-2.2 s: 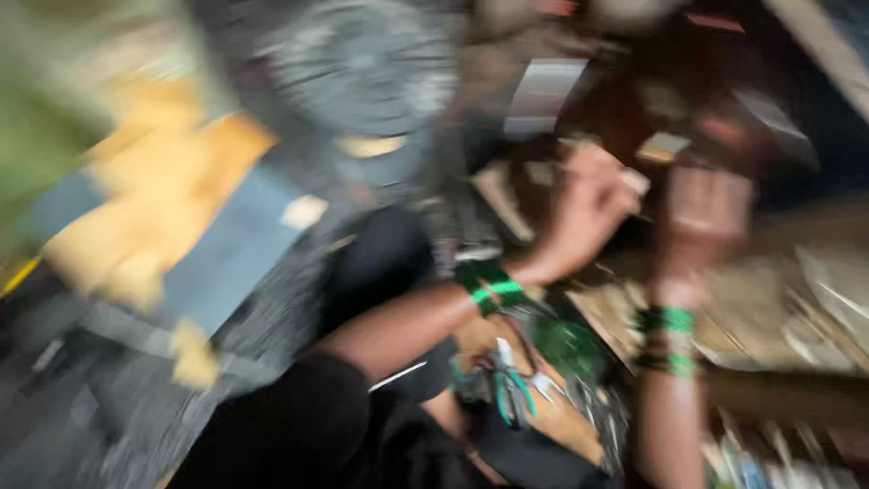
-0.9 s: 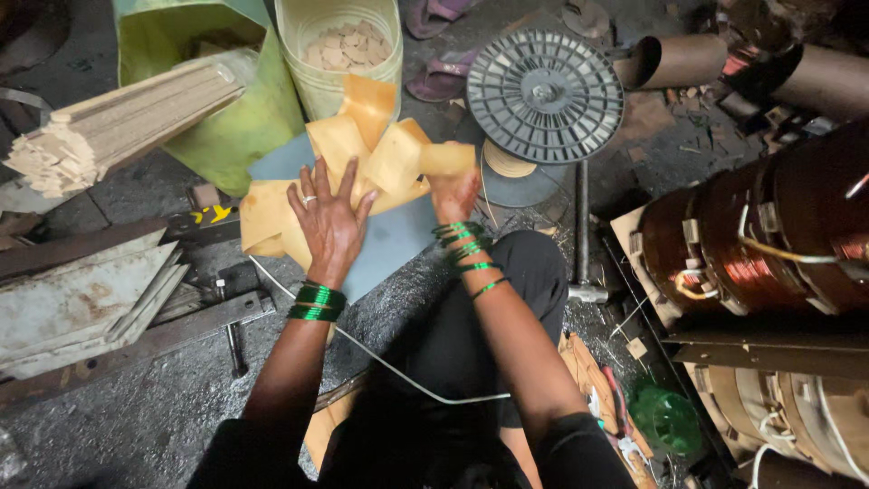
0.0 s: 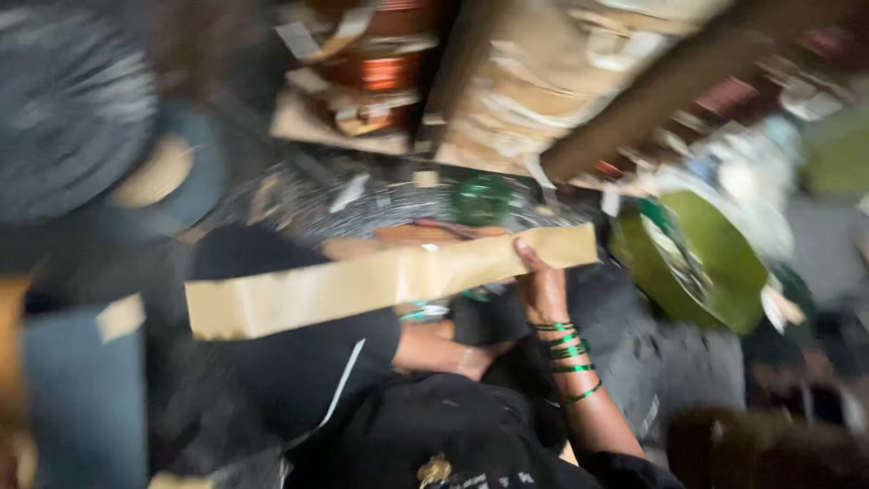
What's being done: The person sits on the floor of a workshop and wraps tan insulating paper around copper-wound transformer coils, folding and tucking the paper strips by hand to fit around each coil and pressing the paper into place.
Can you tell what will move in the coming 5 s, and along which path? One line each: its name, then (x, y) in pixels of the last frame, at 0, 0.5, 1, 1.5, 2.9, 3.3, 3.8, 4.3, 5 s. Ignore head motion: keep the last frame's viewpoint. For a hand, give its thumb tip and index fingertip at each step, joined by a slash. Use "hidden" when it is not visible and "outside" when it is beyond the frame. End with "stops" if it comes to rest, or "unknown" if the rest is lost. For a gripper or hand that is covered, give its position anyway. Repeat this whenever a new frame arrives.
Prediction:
long tan paper strip: (394, 280) (459, 291) (463, 286) (469, 286) (447, 217) stops
short folded tan paper strip: hidden hidden hidden hidden (585, 315) (581, 329) (585, 341) (567, 349) (430, 254)
right hand: (518, 242)/(519, 228) (600, 272)/(602, 264) (616, 302)/(607, 291) (610, 316)/(608, 310) (618, 327)/(618, 323) (616, 357)/(612, 346) (617, 350)/(626, 340) (583, 291)/(611, 267) (471, 222)/(485, 188)

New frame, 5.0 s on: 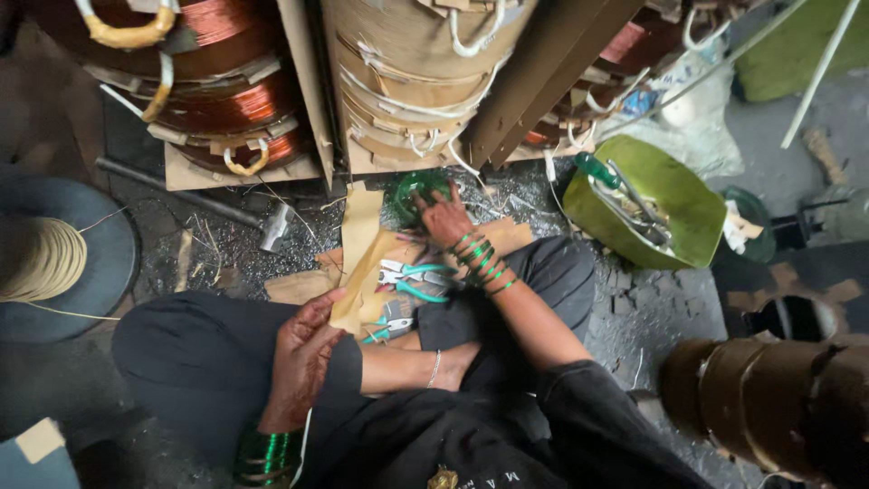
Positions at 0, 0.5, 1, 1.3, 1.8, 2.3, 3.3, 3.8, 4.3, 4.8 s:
short folded tan paper strip: (361, 283) (397, 269) (440, 249) (446, 246) (469, 177) (444, 175) (458, 146) (457, 98) (448, 85) (468, 103)
left hand: (339, 326)/(341, 291) (375, 252)/(378, 247) (426, 209)/(432, 198) (433, 204)/(438, 194) (441, 121)/(440, 99) (433, 118)/(428, 101) (434, 129)/(437, 117) (424, 118)/(417, 110) (430, 123)/(434, 110) (444, 116)/(448, 107)
right hand: (407, 229)/(413, 189) (417, 214)/(406, 187) (469, 234)/(452, 204) (489, 209)/(482, 187) (476, 140)/(466, 135) (440, 127)/(434, 112) (460, 156)/(458, 166) (470, 122)/(464, 119) (443, 127)/(440, 113) (455, 143)/(465, 130)

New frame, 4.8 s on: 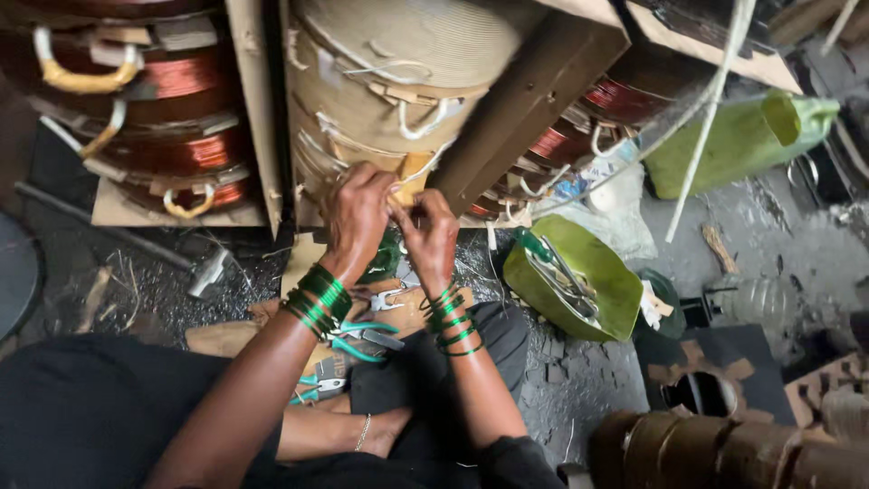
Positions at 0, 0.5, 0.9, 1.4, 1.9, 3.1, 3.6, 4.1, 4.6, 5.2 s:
short folded tan paper strip: (413, 177) (410, 212) (401, 176) (409, 150) (417, 188) (410, 155) (419, 188) (416, 173) (411, 162) (416, 181)
left hand: (389, 185)/(394, 178) (386, 189)/(394, 177) (386, 184)/(388, 177) (388, 180)/(394, 166) (403, 179)/(400, 178) (401, 175)/(399, 168) (408, 174)/(400, 177) (399, 177)/(393, 181) (399, 177)/(395, 170) (409, 174)/(407, 178)
right hand: (398, 209)/(409, 199) (416, 223)/(424, 242) (467, 176)/(437, 184) (407, 172)/(416, 168) (412, 199)/(418, 196) (414, 170)/(418, 164) (420, 196)/(427, 216) (436, 159)/(416, 176) (410, 168)/(405, 171) (418, 178)/(410, 185)

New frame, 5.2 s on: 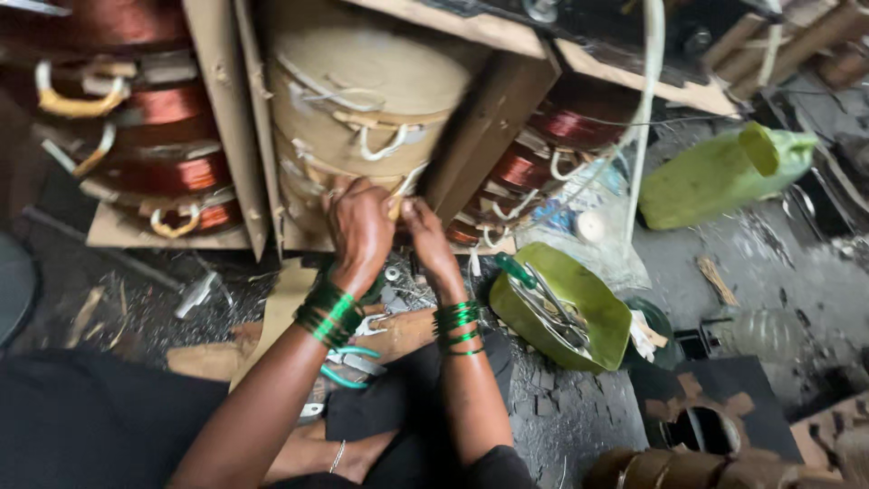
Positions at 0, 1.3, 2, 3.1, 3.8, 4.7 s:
short folded tan paper strip: (396, 206) (390, 190) (407, 202) (408, 208) (398, 205) (383, 192)
right hand: (399, 203)/(392, 210) (397, 178)/(399, 177) (413, 205)/(406, 221) (382, 272)/(393, 249) (415, 226)/(407, 203) (413, 227)/(397, 204)

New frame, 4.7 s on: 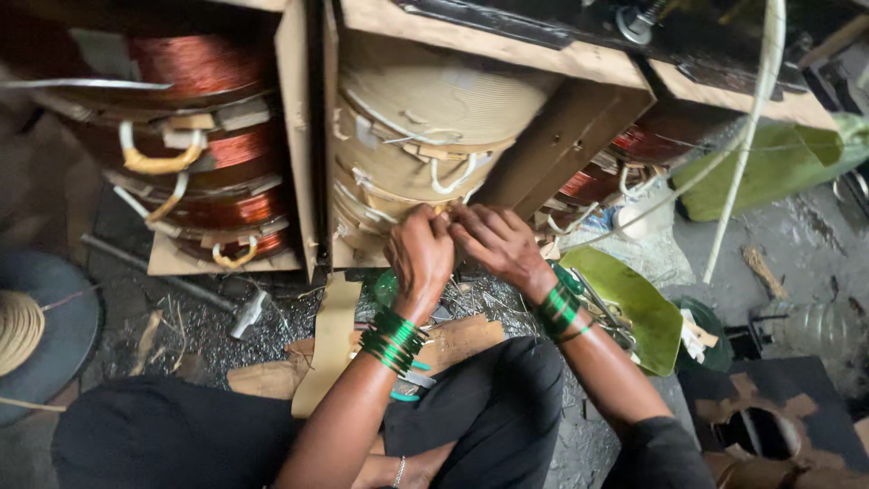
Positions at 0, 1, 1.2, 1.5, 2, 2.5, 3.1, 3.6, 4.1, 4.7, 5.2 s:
long tan paper strip: (330, 340) (330, 340) (330, 340) (330, 340) (330, 340) (330, 340) (330, 340) (340, 336) (433, 405) (444, 411) (386, 419)
left hand: (440, 216)/(438, 221) (427, 233)/(422, 225) (425, 226)/(424, 224) (428, 222)/(428, 234) (437, 227)/(434, 225) (443, 217)/(442, 232) (315, 329)/(305, 331) (354, 342)/(328, 300) (386, 375)/(399, 361) (428, 388)/(414, 389) (429, 381)/(413, 362)
right hand: (470, 242)/(455, 221) (452, 239)/(442, 220) (454, 232)/(445, 213) (463, 238)/(450, 217) (464, 234)/(453, 216) (463, 254)/(457, 231) (376, 283)/(379, 267) (340, 317)/(379, 269) (461, 382)/(471, 342) (513, 402)/(512, 395) (566, 425)/(558, 419)

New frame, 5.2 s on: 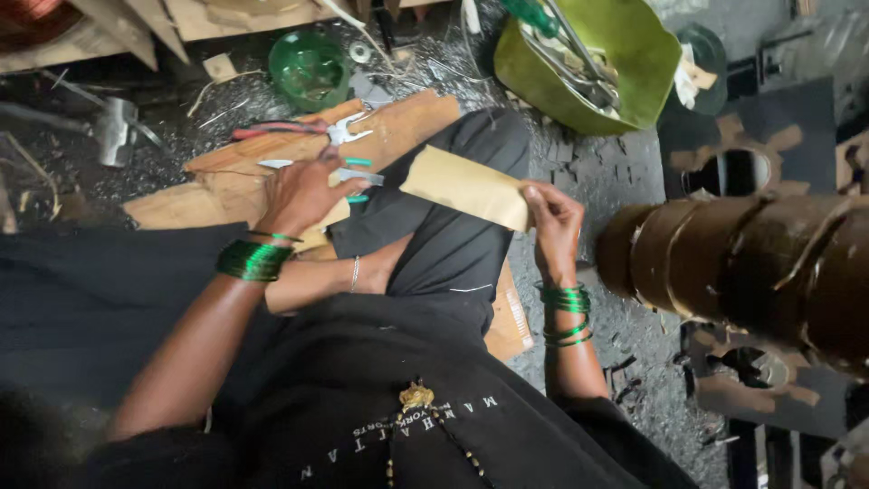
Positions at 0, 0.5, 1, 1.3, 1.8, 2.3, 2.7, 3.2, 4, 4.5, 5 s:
long tan paper strip: (326, 217) (302, 189) stops
short folded tan paper strip: (468, 187) (478, 197) (485, 213) (482, 217) (487, 219) (504, 216) (450, 228) (227, 210) (250, 187) (280, 168) (304, 161)
left hand: (370, 170)/(348, 151) (449, 186)/(452, 181) (434, 199)/(460, 196) (438, 209)/(456, 208) (452, 216)/(455, 211) (478, 217)/(480, 215) (430, 233)/(433, 232) (170, 253)/(210, 224) (213, 128)/(221, 102) (256, 98)/(271, 83) (272, 96)/(282, 80)
right hand: (530, 191)/(521, 187) (521, 212)/(522, 191) (532, 221)/(528, 215) (533, 234)/(525, 227) (522, 219)/(540, 221) (560, 182)/(568, 166) (482, 145)/(496, 118) (287, 108)/(283, 28) (308, 101)/(279, 42) (335, 113)/(298, 75) (347, 110)/(330, 87)

